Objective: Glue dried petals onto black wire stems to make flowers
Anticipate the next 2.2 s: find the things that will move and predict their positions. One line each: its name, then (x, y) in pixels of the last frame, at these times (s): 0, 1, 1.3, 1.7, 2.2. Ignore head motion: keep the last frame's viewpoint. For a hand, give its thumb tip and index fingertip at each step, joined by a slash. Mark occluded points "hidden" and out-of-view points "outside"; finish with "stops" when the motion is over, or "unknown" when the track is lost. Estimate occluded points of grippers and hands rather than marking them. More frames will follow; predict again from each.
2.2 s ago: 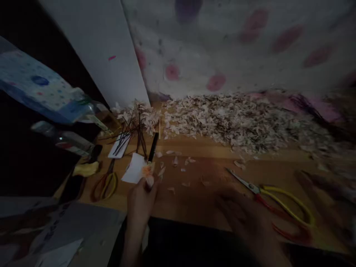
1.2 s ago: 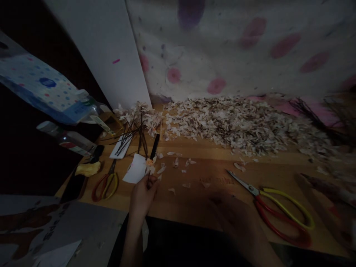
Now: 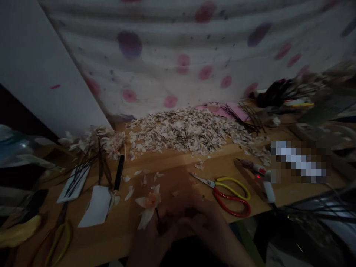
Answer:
dried-petal flower on black wire stem: (152, 204) (151, 184) (171, 191) (181, 194) (191, 163)
pale dried petal: hidden (191, 232) (183, 231) (180, 228) (226, 196)
left hand: (178, 220)/(174, 218) (178, 216)/(174, 219) (195, 217)/(193, 210) (193, 219)/(195, 209) (192, 198)/(198, 199)
right hand: (177, 218)/(178, 214) (189, 220)/(192, 221) (183, 224)/(187, 225) (183, 221)/(187, 220) (224, 185)/(224, 187)

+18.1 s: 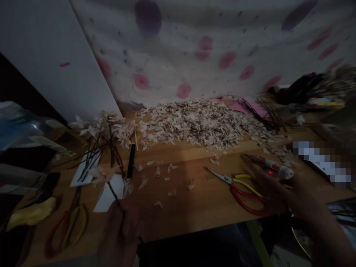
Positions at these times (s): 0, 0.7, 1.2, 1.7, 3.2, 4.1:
dried-petal flower on black wire stem: (106, 180) (82, 192) (62, 202) (75, 192) (82, 189) (91, 187)
left hand: (120, 205)/(125, 211) (96, 219)/(104, 225) (75, 226)/(85, 234) (76, 216)/(90, 227) (91, 212)/(101, 218) (97, 210)/(108, 215)
right hand: (265, 175)/(269, 181) (180, 196)/(174, 201) (156, 177)/(155, 181) (160, 158)/(161, 158) (172, 168)/(171, 168) (172, 170)/(169, 170)

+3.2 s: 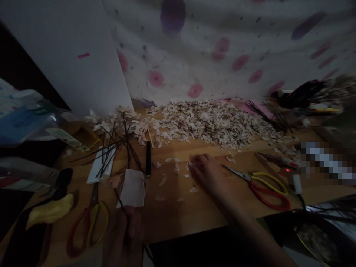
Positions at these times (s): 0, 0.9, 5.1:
dried-petal flower on black wire stem: (113, 185) (122, 182) (241, 178)
left hand: (126, 208)/(133, 214) (132, 205)/(140, 211) (254, 217)/(238, 215)
right hand: (192, 166)/(190, 165) (190, 167)/(188, 167) outside

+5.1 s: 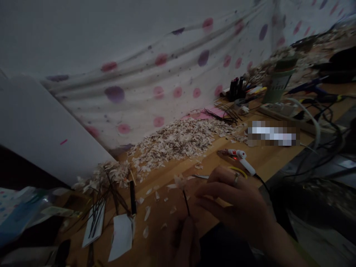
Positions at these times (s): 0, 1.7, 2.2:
dried-petal flower on black wire stem: (182, 186) (180, 196) (184, 205)
left hand: (186, 216)/(188, 219) (190, 219)/(190, 218) (177, 217)/(178, 212)
right hand: (197, 194)/(198, 196) (192, 198)/(185, 200) (196, 185)/(198, 190)

